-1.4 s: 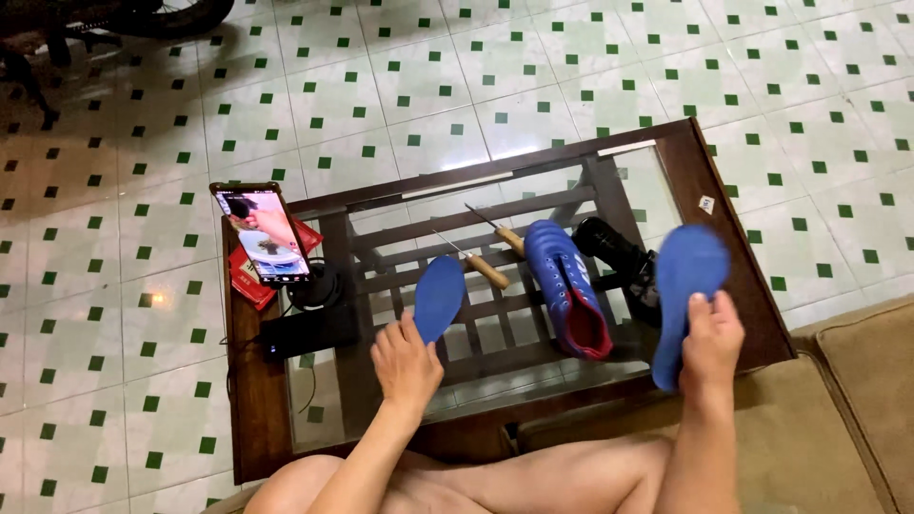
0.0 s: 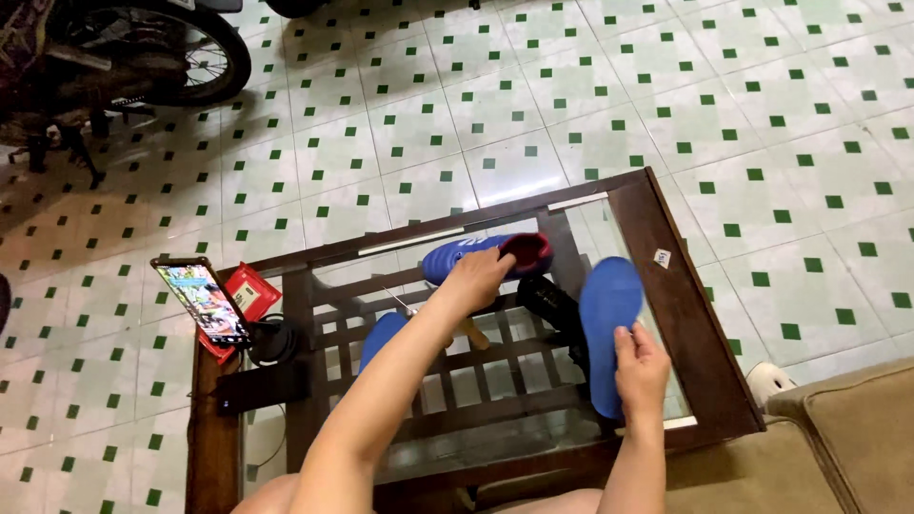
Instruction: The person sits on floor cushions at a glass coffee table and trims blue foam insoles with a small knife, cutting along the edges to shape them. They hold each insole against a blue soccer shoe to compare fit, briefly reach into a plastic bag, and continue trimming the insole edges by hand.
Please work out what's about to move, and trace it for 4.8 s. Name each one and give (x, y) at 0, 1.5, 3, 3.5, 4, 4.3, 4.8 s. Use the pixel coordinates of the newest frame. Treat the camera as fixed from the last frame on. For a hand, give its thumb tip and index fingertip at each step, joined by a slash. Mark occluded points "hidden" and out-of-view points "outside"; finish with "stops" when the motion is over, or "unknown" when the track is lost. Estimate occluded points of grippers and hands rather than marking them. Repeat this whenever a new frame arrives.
blue foam insole: (607, 331) (414, 397) (448, 355) stops
black strappy sandal: (554, 310) (571, 316) (594, 295) stops
left hand: (489, 280)/(503, 264) (414, 423)/(409, 396) outside outside outside outside outside
right hand: (623, 332)/(624, 318) (624, 342)/(616, 318) outside outside outside outside outside

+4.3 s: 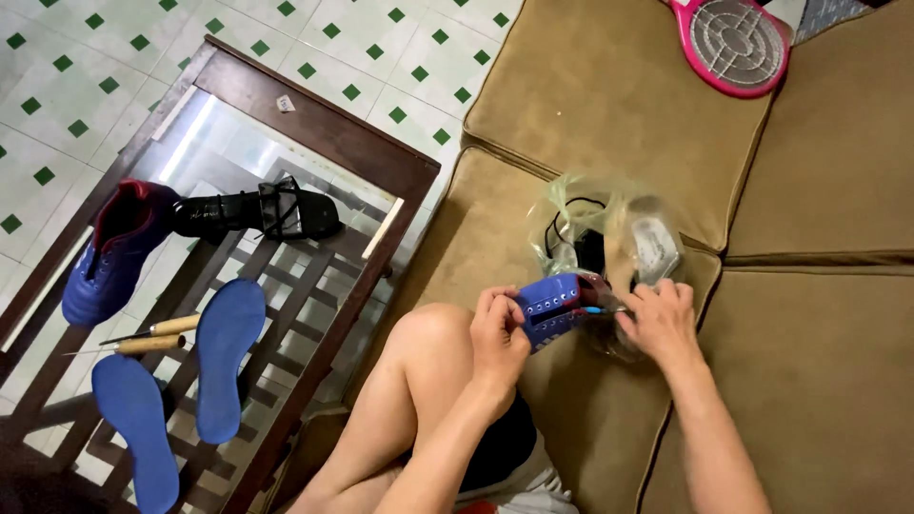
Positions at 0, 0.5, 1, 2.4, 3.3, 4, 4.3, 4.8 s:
blue soccer shoe with red lining: (119, 253) (119, 253) (119, 253) (75, 292) (113, 243) (103, 248) (113, 225) (115, 239)
blue soccer shoe with red lining: (561, 307) (559, 341) (467, 351) (181, 279) (127, 300) (141, 299) (102, 337) (31, 386)
light blue handled small knife: (591, 310) (607, 340) (527, 338) (226, 253) (152, 261) (138, 290) (133, 301) (67, 349)
dark brown block: hidden (601, 326) (520, 322) (213, 243) (138, 249) (125, 279) (120, 291) (52, 337)
left hand: (516, 321)/(518, 327) (501, 335)/(498, 346) (402, 355)/(384, 369) (62, 355)/(16, 331) (104, 307)/(70, 268) (170, 317)/(103, 285) (130, 359)/(62, 327) (70, 400)/outside
right hand: (618, 317)/(624, 299) (634, 346)/(645, 335) (638, 349)/(633, 341) (215, 239)/(199, 217) (130, 226)/(129, 205) (125, 221)/(109, 223) (154, 203)/(130, 204) (138, 209)/(132, 215)

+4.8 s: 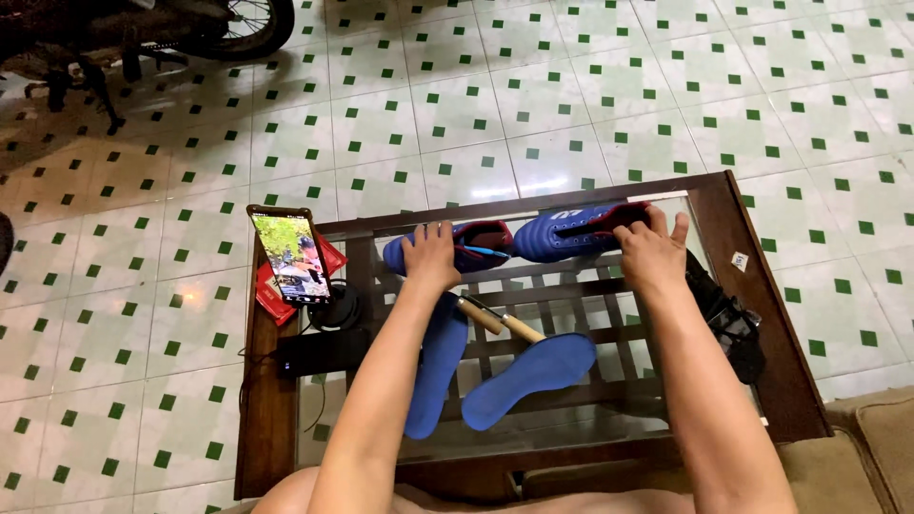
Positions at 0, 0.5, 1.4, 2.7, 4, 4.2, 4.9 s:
blue soccer shoe with red lining: (450, 248) (443, 245) (438, 252) (463, 261) (458, 257) (463, 259) (479, 344)
light blue handled small knife: (484, 251) (499, 247) (500, 237) (532, 451) (554, 327) stops
dark brown block: (488, 238) hidden hidden hidden (549, 312) stops
left hand: (452, 276)/(444, 226) (488, 257)/(489, 234) (496, 245)/(494, 233) (539, 454)/(539, 437) (452, 284)/(471, 254) (461, 284)/(471, 255) (442, 345)/(419, 349)
right hand: (634, 243)/(617, 236) (566, 281)/(555, 266) (505, 265)/(504, 243) (524, 264)/(519, 258) (565, 381)/(570, 345) (552, 364)/(568, 323) (500, 361)/(526, 325)

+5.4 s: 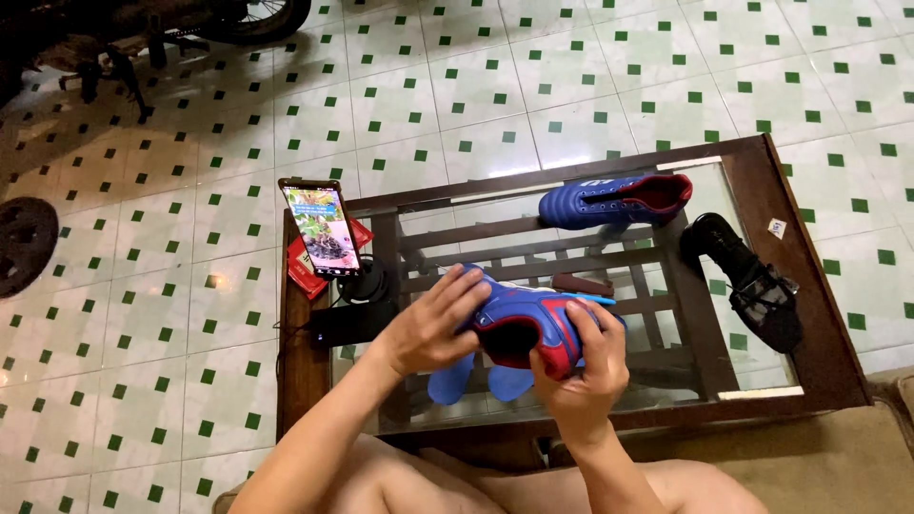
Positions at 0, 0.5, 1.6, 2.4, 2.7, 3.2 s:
blue soccer shoe with red lining: (521, 323) (529, 318) (547, 259) (490, 225) (478, 235) (478, 235)
blue foam insole: (511, 381) (511, 381) (511, 381) (511, 381) (548, 391) (533, 411)
left hand: (480, 328)/(484, 325) (520, 345)/(535, 324) (531, 296)/(550, 218) (505, 253)/(496, 189) (499, 306)/(521, 284) (513, 295)/(522, 274)
right hand: (535, 342)/(567, 307) (538, 342)/(556, 303) (598, 266)/(617, 227) (629, 367)/(608, 325) (603, 377)/(568, 334) (592, 379)/(573, 347)

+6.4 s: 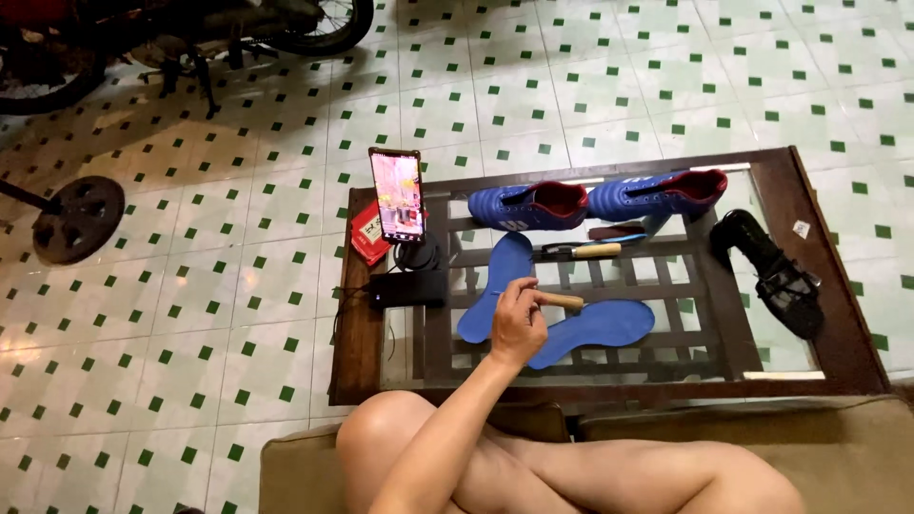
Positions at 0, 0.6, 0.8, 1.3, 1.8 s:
black and grey laced sandals bundle: hidden hidden (876, 346) (644, 253) (667, 234)
left hand: (534, 309)/(545, 300) (504, 300)/(510, 289) (498, 309)/(505, 295) (495, 309)/(504, 296) (534, 305)/(544, 297)
right hand: (494, 502)/(538, 473) (495, 419)/(524, 369) (796, 391)/(843, 315) (665, 267)/(641, 217) outside

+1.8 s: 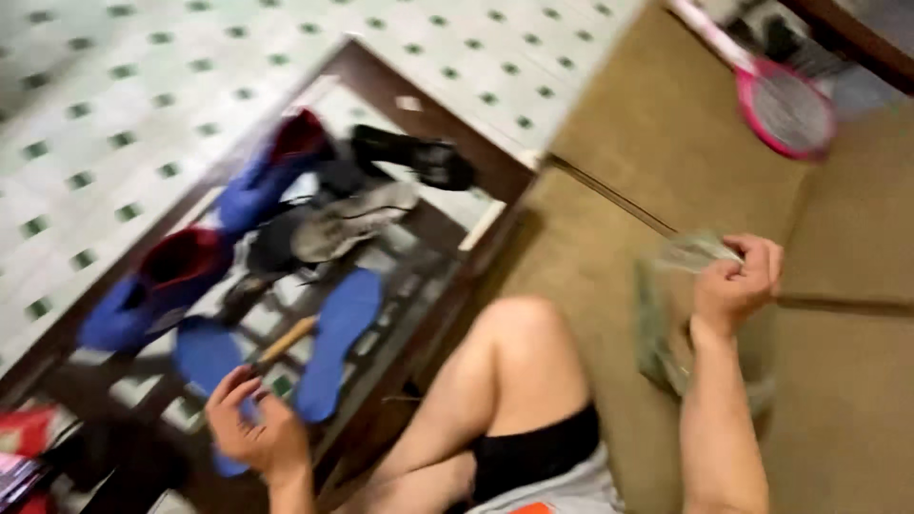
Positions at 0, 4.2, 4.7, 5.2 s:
left hand: (268, 397)/(267, 384) (309, 412)/(313, 402) (304, 414)/(309, 406) (323, 430)/(302, 398)

